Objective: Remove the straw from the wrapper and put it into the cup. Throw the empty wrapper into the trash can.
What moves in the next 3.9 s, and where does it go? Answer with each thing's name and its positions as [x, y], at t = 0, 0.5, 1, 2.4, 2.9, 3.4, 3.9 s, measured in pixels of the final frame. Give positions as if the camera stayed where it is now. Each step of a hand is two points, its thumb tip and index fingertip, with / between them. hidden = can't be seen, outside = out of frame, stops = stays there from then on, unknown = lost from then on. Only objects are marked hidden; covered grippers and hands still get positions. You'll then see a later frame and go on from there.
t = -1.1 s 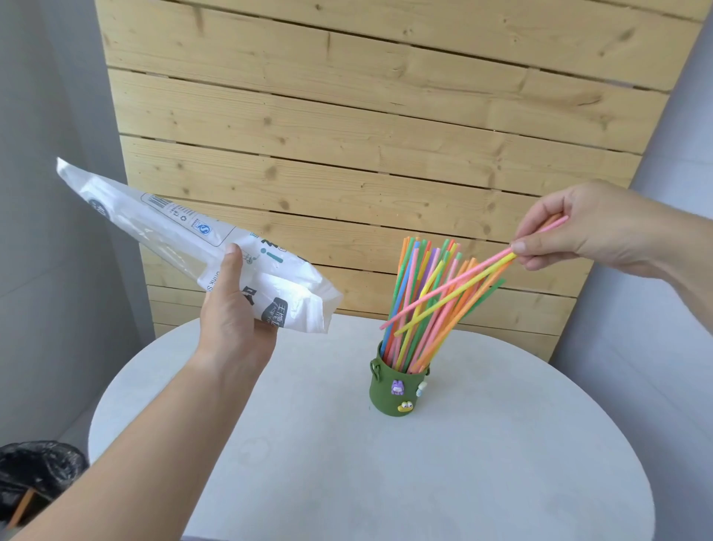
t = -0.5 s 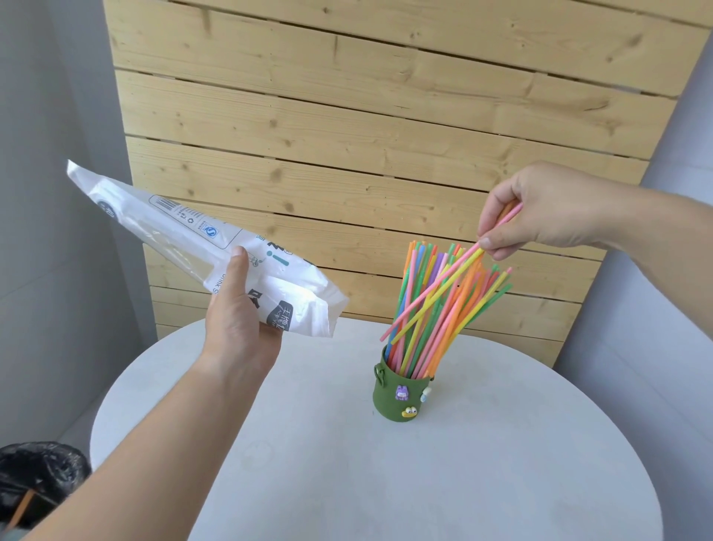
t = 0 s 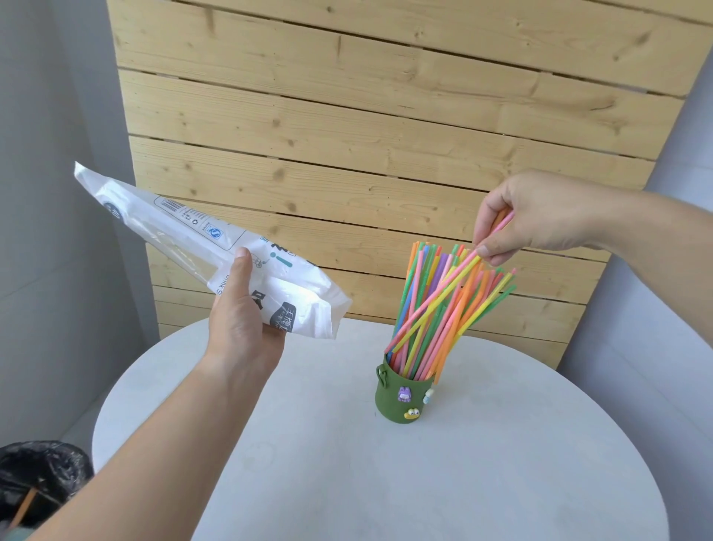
white plastic straw wrapper: [218, 254] [219, 255] [220, 256] [248, 268] [244, 282] [241, 285] [35, 345]
small bunch of pink and yellow straws: [450, 283] [456, 261] [458, 302] hidden hidden hidden hidden
left hand: [251, 245]/[267, 251] [254, 246]/[268, 252] [254, 247]/[270, 252] [261, 255]/[290, 260] [228, 261]/[271, 281] [216, 265]/[242, 287] outside/[32, 331]
right hand: [478, 254]/[481, 247] [489, 237]/[492, 228] [479, 272]/[483, 266] [368, 284]/[376, 259] [305, 332]/[322, 339] [344, 295]/[352, 310] [163, 346]/[181, 356]

